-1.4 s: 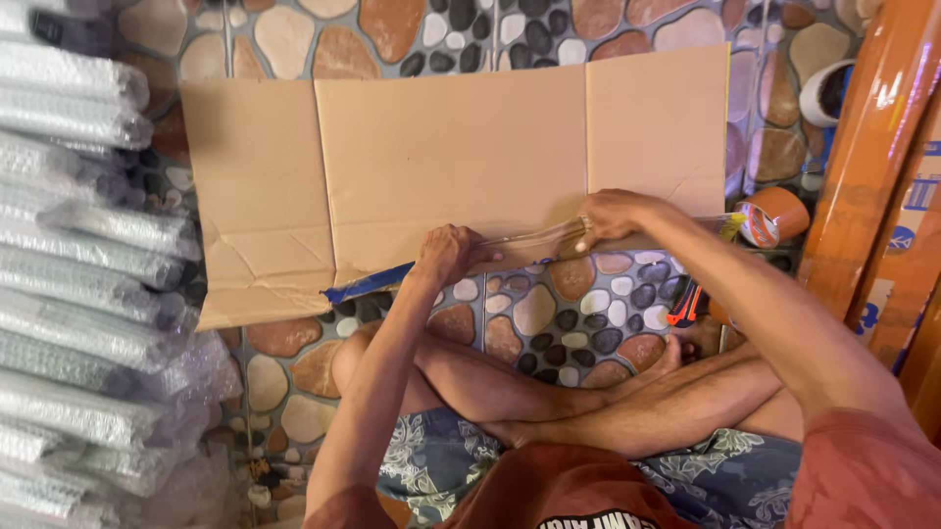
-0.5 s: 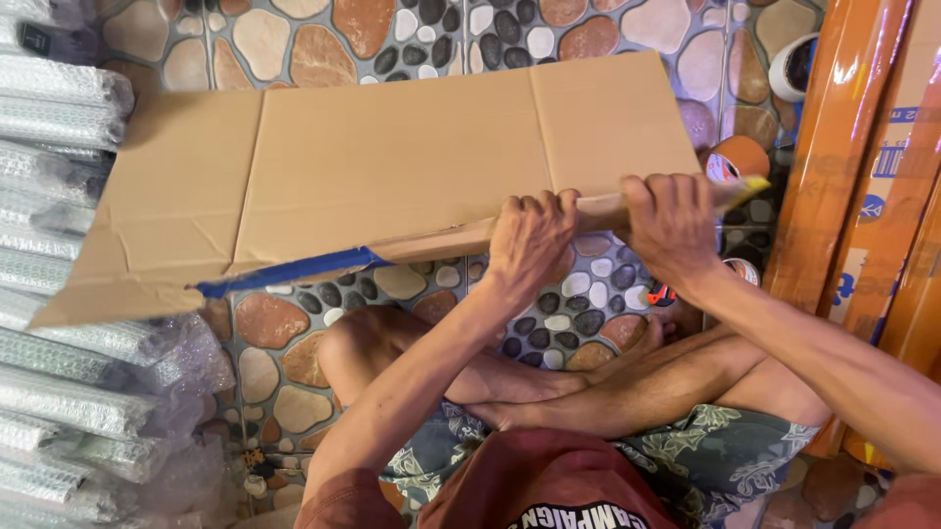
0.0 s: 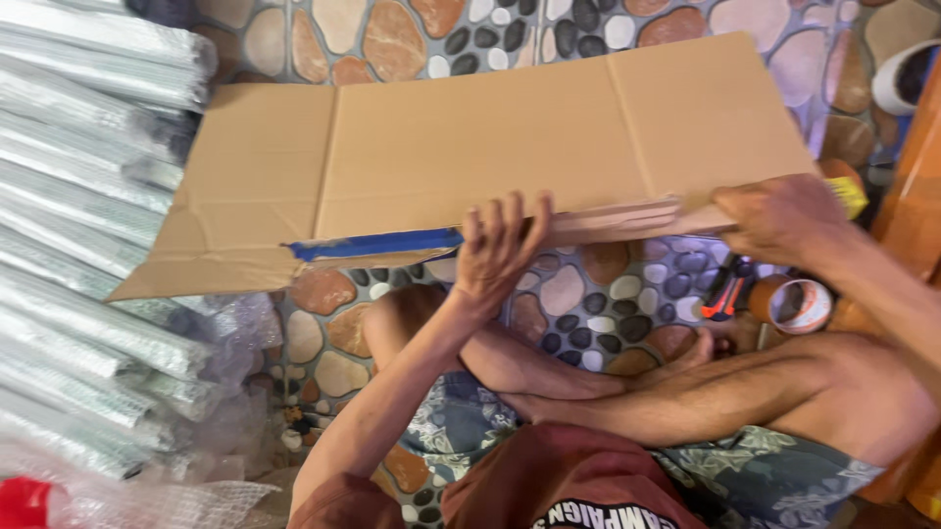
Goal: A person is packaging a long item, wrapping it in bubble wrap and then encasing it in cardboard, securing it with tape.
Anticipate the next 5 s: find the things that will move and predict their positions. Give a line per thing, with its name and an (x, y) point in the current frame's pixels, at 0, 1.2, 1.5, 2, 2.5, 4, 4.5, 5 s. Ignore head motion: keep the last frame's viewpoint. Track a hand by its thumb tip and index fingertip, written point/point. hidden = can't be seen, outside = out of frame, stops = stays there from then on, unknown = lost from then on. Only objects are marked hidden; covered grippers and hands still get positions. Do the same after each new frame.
brown cardboard sheet with blue print: (470, 165) (507, 158) (511, 159) (500, 169) (513, 237) (484, 226) (495, 225) (506, 233)
left hand: (532, 225)/(545, 204) (378, 276)/(375, 273) (385, 272)/(387, 266) (438, 264)/(401, 239) (429, 329)/(406, 247) (409, 243)/(356, 201) (392, 211)/(366, 224) (492, 202)/(478, 211)
right hand: (740, 246)/(742, 228) (627, 232)/(633, 228) (630, 234)/(632, 231) (633, 233)/(632, 219) (577, 305)/(614, 287) (662, 200)/(750, 160) (659, 171)/(715, 163) (496, 221)/(540, 202)

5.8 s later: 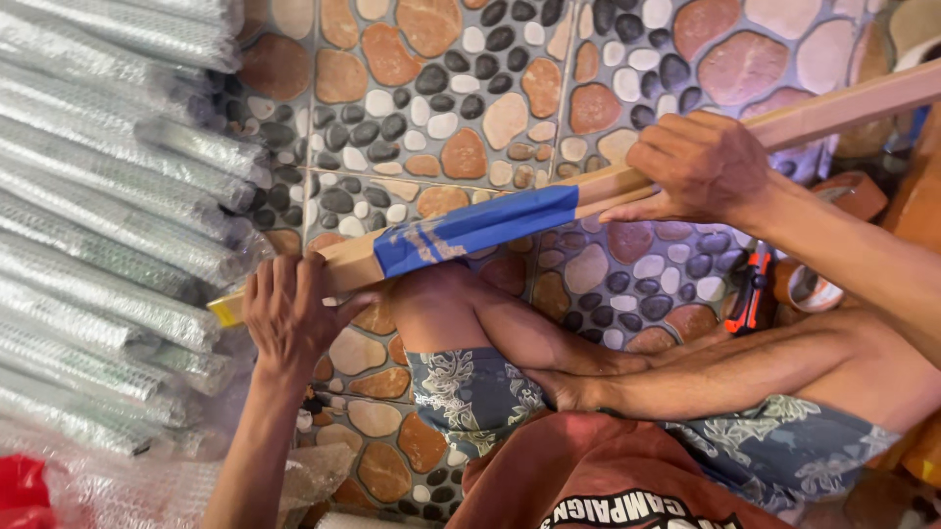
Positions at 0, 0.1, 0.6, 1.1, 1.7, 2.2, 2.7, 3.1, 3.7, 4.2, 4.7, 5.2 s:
brown cardboard sheet with blue print: (573, 200) (576, 202) (574, 261) (543, 201) (546, 120) (520, 135) (513, 137) (516, 144) (513, 141) (509, 147) (511, 140) (540, 130)
long bubble-wrapped tube: hidden hidden hidden outside outside (280, 210) (515, 209) (533, 154) (563, 192) (566, 194) (527, 192) hidden
left hand: (381, 305)/(315, 272) (393, 296)/(339, 280) (432, 377)/(372, 324) (414, 306)/(413, 294) (209, 311)/(136, 320) (479, 277)/(462, 263) (297, 286)/(296, 241) (393, 225)/(390, 159) (491, 238)/(487, 205) (544, 241)/(521, 205) (504, 193)/(494, 192) (559, 210)/(529, 169)
right hand: (602, 228)/(656, 178) (600, 229)/(654, 180) (672, 296)/(628, 232) (662, 274)/(659, 241) (597, 229)/(569, 198) (575, 242)/(554, 223) (573, 242)/(568, 243) (580, 247)/(569, 232) (611, 220)/(622, 225) (587, 217)/(602, 211) (568, 176)/(584, 178) (581, 153)/(597, 141)

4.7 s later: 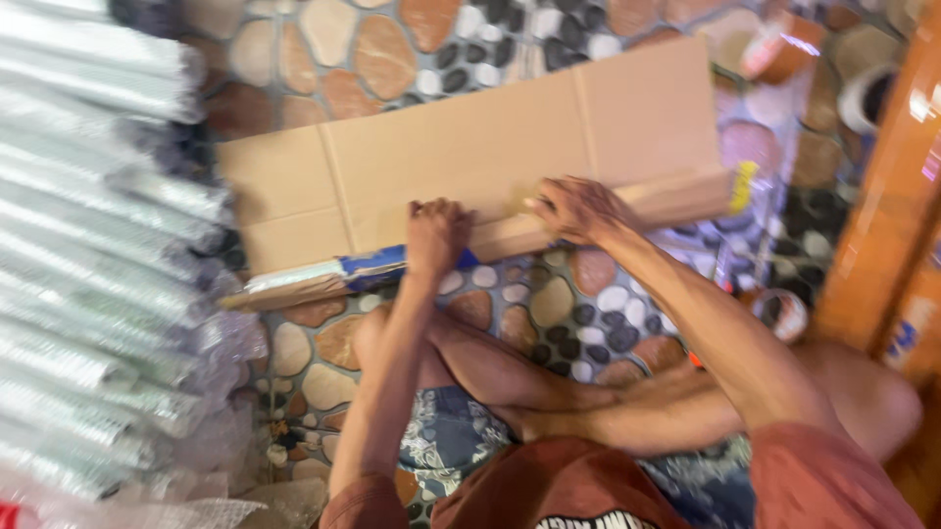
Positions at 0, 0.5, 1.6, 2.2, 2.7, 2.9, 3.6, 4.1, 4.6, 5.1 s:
brown cardboard sheet with blue print: (478, 176) (506, 167) (513, 201) (505, 202) (501, 211) (499, 214) (478, 226) (459, 227) (444, 244) (451, 233)
left hand: (473, 226)/(464, 225) (528, 243)/(496, 204) (465, 285)/(455, 225) (382, 289)/(363, 247) (358, 279)/(354, 260) (345, 305)/(336, 257) (374, 292)/(378, 261) (387, 294)/(391, 267) (375, 300)/(370, 261) (382, 299)/(373, 252)
right hand: (533, 212)/(551, 213) (543, 192)/(559, 179) (591, 284)/(592, 237) (589, 283)/(594, 244) (590, 287)/(602, 255) (584, 288)/(590, 248) (591, 284)/(591, 254) (607, 283)/(601, 231) (590, 308)/(586, 278) (577, 281)/(578, 239)

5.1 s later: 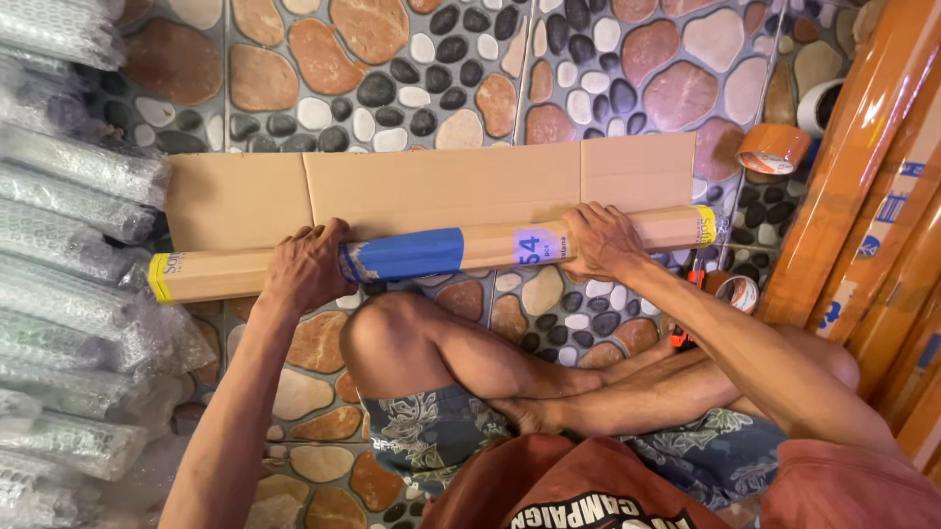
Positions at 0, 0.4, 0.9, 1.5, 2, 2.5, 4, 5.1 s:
brown cardboard sheet with blue print: (434, 223) (463, 235) (453, 237) (446, 236) (456, 218) (460, 226) (444, 386) (676, 350)
left hand: (358, 298)/(344, 245) (296, 316)/(278, 272) (291, 316)/(278, 237) (500, 286)/(483, 237) (513, 262)/(484, 212) (512, 267)/(512, 176) (481, 420)/(467, 358) outside/(745, 241)
right hand: (563, 270)/(566, 229) (561, 283)/(569, 243) (544, 280)/(556, 235) (540, 271)/(556, 225) (520, 205)/(546, 175) (511, 225)/(538, 190) (647, 385)/(664, 337) (594, 505)/(623, 403)

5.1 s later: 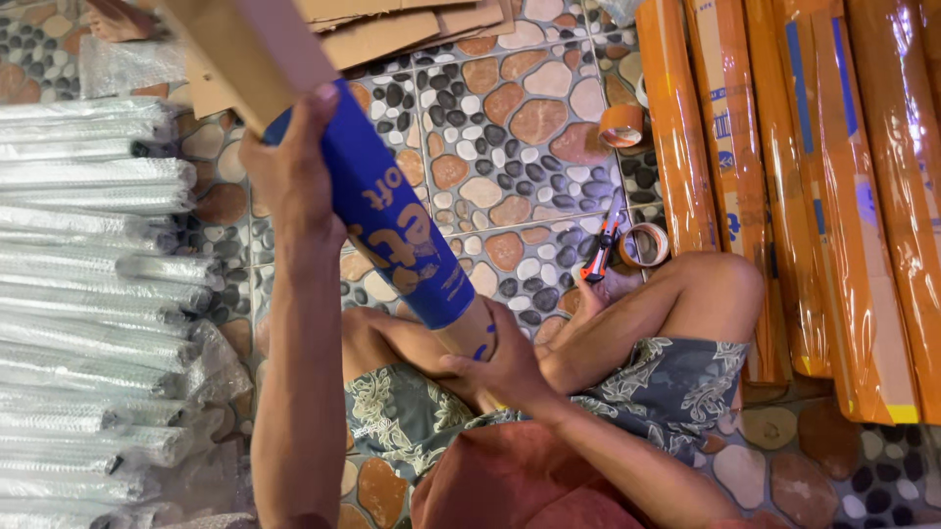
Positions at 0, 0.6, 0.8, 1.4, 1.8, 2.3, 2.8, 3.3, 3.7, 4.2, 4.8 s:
brown cardboard sheet with blue print: (365, 184) (292, 218) (302, 213) (351, 106) (391, 236) (418, 248) (406, 259) (408, 259) (405, 255) (410, 247) (408, 247)
orange packing tape roll: (622, 126) (622, 126) (622, 126) (622, 126) (594, 142) (471, 253) (462, 246) (462, 249) (456, 250) (458, 253) (463, 252)
left hand: (332, 103)/(313, 103) (304, 227)/(336, 222) (306, 217)/(329, 213) (398, 125)/(355, 58) (427, 248)/(396, 218) (458, 252)/(429, 224) (456, 246)/(432, 223) (460, 249)/(433, 223) (451, 243)/(432, 220) (452, 243)/(430, 218) (437, 241)/(430, 219)
right hand: (447, 369)/(481, 306) (449, 413)/(476, 374) (464, 417)/(484, 385) (567, 164)/(586, 141) (587, 168)/(606, 142) (461, 281)/(490, 264) (463, 270)/(457, 233) (464, 262)/(455, 244) (455, 263)/(440, 244) stops

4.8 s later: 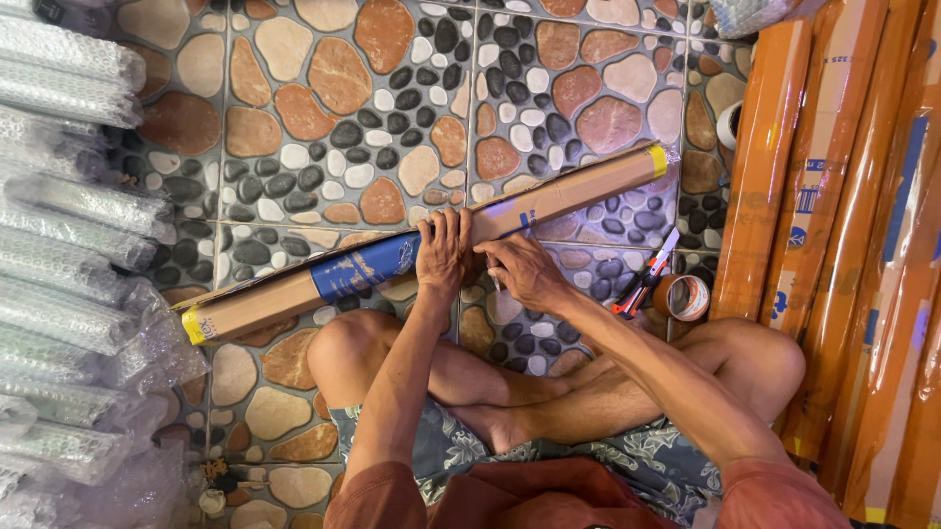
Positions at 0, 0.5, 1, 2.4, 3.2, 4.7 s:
brown cardboard sheet with blue print: (429, 242) (432, 243) (430, 240) (437, 243) (415, 256) (463, 217)
orange packing tape roll: (500, 267) (497, 270) (496, 264) (504, 268) (514, 245) (582, 298)
left hand: (466, 241)/(463, 215) (469, 240)/(463, 215) (478, 246)/(464, 211) (464, 246)/(465, 218) (511, 259)/(465, 217) (500, 248)/(469, 173)
right hand: (491, 279)/(477, 257) (494, 281)/(480, 264) (497, 277)/(469, 261) (525, 321)/(527, 324) (465, 218)/(463, 213) (550, 294)/(561, 298)

